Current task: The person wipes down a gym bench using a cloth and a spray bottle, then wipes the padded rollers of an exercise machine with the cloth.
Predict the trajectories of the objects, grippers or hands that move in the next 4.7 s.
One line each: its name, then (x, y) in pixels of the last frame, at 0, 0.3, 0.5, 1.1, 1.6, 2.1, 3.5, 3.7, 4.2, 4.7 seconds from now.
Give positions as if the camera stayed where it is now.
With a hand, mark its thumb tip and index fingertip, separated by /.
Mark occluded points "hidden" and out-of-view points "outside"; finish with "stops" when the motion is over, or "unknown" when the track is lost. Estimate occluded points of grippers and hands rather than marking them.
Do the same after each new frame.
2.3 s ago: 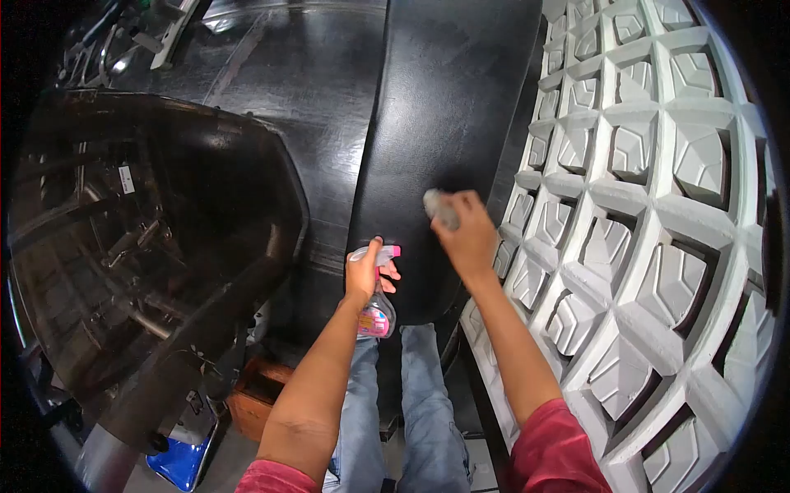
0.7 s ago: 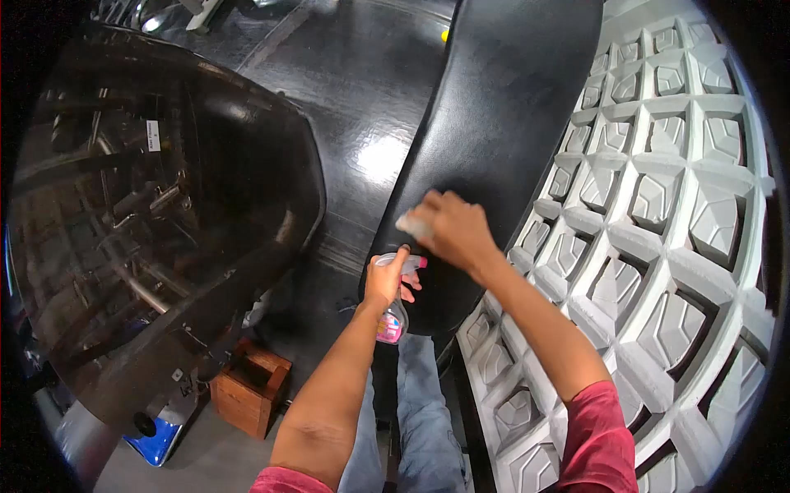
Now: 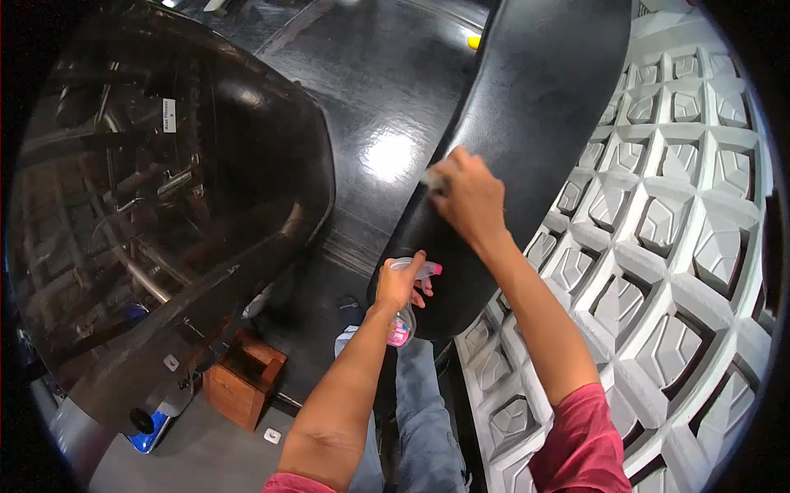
clear spray bottle with pink nozzle: (404, 308) (403, 308) (402, 308) (400, 320) (399, 317) (391, 325) stops
grey-beige cloth: (436, 181) (467, 175) (458, 178) (434, 238) (407, 236) (424, 243) (480, 264) (465, 283) (481, 306) (485, 321)
left hand: (422, 246)/(428, 271) (425, 247)/(431, 271) (424, 249)/(429, 273) (425, 258)/(426, 267) (440, 273)/(439, 279) (440, 294)/(427, 306) (431, 280)/(425, 296) stops
right hand: (435, 183)/(439, 170) (419, 182)/(423, 173) (403, 186)/(405, 179) (385, 234)/(393, 224) (406, 247)/(398, 231) (428, 254)/(422, 231) (476, 269)/(489, 259) (462, 290)/(473, 278) (474, 308)/(486, 296) (490, 316)/(495, 306)

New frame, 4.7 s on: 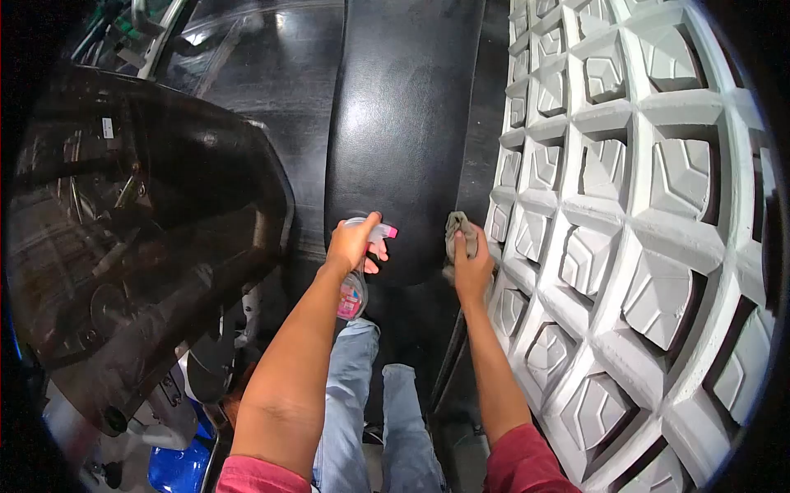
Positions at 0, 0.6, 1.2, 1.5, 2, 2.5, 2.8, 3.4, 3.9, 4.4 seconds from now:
clear spray bottle with pink nozzle: (354, 279) (354, 279) (355, 278) (354, 278) (354, 279) (356, 280) (359, 280) (336, 285) (320, 265) (321, 261)
grey-beige cloth: (459, 238) (454, 264) (440, 264) (443, 231) (429, 237) (426, 224) (427, 249) (423, 229) (403, 198) (380, 199)
left hand: (378, 211)/(382, 232) (377, 209)/(382, 230) (377, 211)/(384, 231) (377, 211)/(384, 231) (379, 210)/(386, 230) (381, 211)/(385, 238) (381, 213)/(385, 245) (333, 246)/(349, 264) (313, 227)/(312, 236) (308, 231)/(309, 240)
right hand: (461, 229)/(465, 219) (459, 249)/(461, 239) (437, 262)/(443, 249) (439, 228)/(444, 215) (424, 237)/(432, 228) (420, 223)/(432, 212) (428, 249)/(431, 233) (409, 230)/(425, 215) (400, 201)/(401, 183) (378, 205)/(377, 187)

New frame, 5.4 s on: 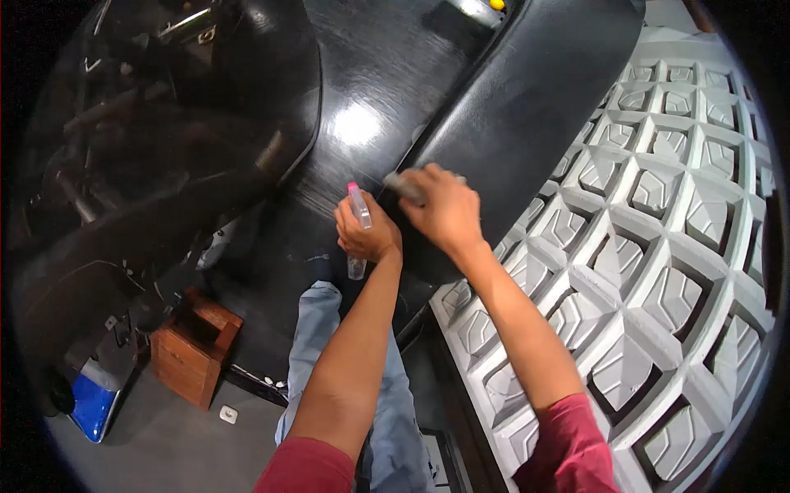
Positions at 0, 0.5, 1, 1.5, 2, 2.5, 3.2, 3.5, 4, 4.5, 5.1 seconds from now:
clear spray bottle with pink nozzle: (358, 226) (319, 260) (282, 301) (316, 297) (340, 278) (394, 237) (395, 236) (393, 237) (394, 237) (390, 235) (383, 230)
grey-beige cloth: (406, 187) (410, 206) (370, 225) (375, 223) (396, 242) (481, 247) (492, 252) (470, 276) (437, 288) (386, 283) (356, 255)
left hand: (363, 188)/(357, 196) (334, 236)/(334, 240) (298, 280)/(299, 283) (336, 284)/(333, 288) (355, 222)/(362, 246) (465, 205)/(446, 227) (455, 204)/(436, 223) (451, 203)/(434, 222) (454, 204)/(435, 222) (453, 204)/(435, 220) (460, 226)/(427, 242)
right hand: (408, 197)/(409, 174) (361, 217)/(370, 207) (374, 236)/(374, 215) (378, 234)/(381, 211) (392, 251)/(407, 233) (469, 245)/(489, 239) (491, 244)/(499, 247) (492, 259)/(486, 262) (472, 278)/(461, 274) (424, 281)/(414, 266) (373, 243)/(366, 223)

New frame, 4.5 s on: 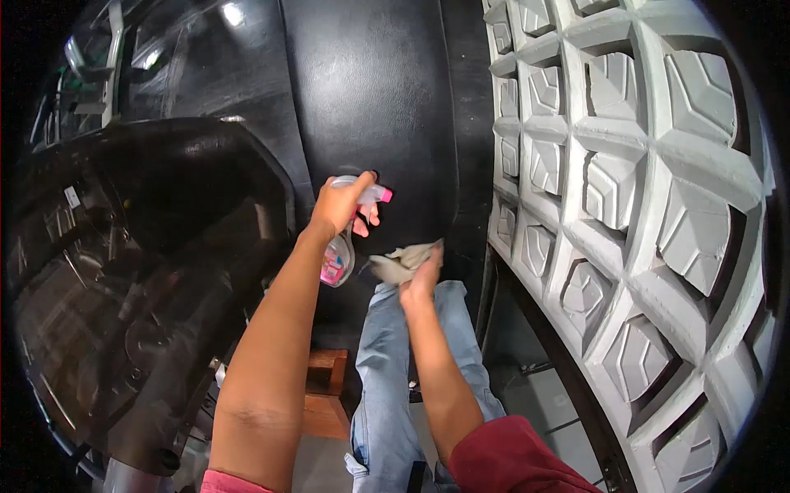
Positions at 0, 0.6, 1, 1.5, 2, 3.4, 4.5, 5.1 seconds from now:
clear spray bottle with pink nozzle: (341, 238) (314, 246) (252, 341) (295, 492) outside hidden hidden hidden
grey-beige cloth: (404, 263) (353, 260) (448, 266) (542, 394) (596, 459) hidden hidden hidden
left hand: (374, 170)/(376, 193) (363, 198)/(361, 227) (249, 307)/(272, 326) (317, 491)/(314, 482) outside unknown
right hand: (434, 241)/(423, 230) (359, 242)/(343, 230) (472, 242)/(449, 238) (559, 368)/(536, 355) (639, 448)/(606, 427) unknown

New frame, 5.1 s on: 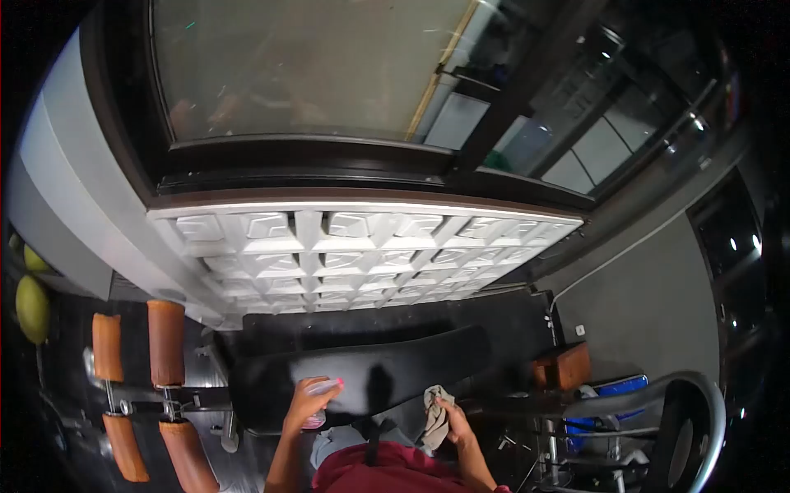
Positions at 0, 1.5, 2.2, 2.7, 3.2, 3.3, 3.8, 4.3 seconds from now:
clear spray bottle with pink nozzle: (317, 402) outside (111, 457) (100, 462) (83, 426) (83, 416) (83, 359) (127, 385)
grey-beige cloth: (436, 415) outside (168, 480) outside (143, 491) (150, 483) (186, 454) (171, 465)
left hand: (341, 386)/(337, 388) outside (127, 466)/(128, 465) (116, 481)/(114, 476) (96, 444)/(95, 439) (93, 431)/(93, 428) (92, 371)/(92, 370) (140, 407)/(141, 400)
right hand: (438, 394)/(433, 394) outside (161, 482)/(175, 476) outside (140, 487)/outside (146, 480)/(165, 488) (178, 452)/(207, 463) (167, 456)/(187, 469)

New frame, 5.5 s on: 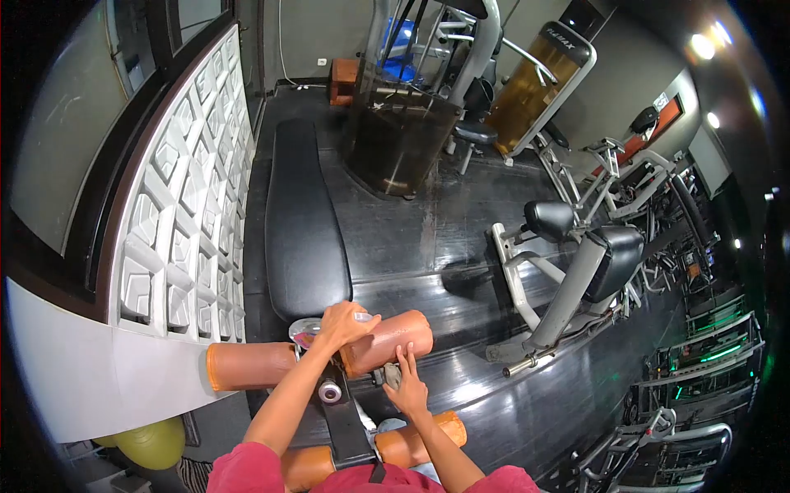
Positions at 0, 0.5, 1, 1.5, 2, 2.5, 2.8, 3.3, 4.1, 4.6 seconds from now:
clear spray bottle with pink nozzle: (327, 329) (305, 335) (312, 337) stops
grey-beige cloth: (393, 375) (394, 375) (430, 322) (391, 329) (400, 323) (397, 322) (361, 336) (354, 337) (371, 346) (376, 339)
left hand: (379, 316)/(364, 316) (351, 341)/(340, 325) (351, 346)/(343, 337) (347, 346)/(343, 339) (345, 344)/(341, 338) (344, 343)/(340, 337) (340, 345)/(337, 335) (333, 339)/(332, 330) (345, 345)/(339, 336) (348, 348)/(341, 337)
right hand: (385, 383)/(400, 343) (387, 385)/(400, 344) (424, 317)/(432, 302) (385, 334)/(382, 323) (395, 327)/(396, 315) (391, 326)/(391, 318) (352, 346)/(352, 332) (346, 351)/(344, 337) (365, 356)/(363, 342) (372, 348)/(370, 336)

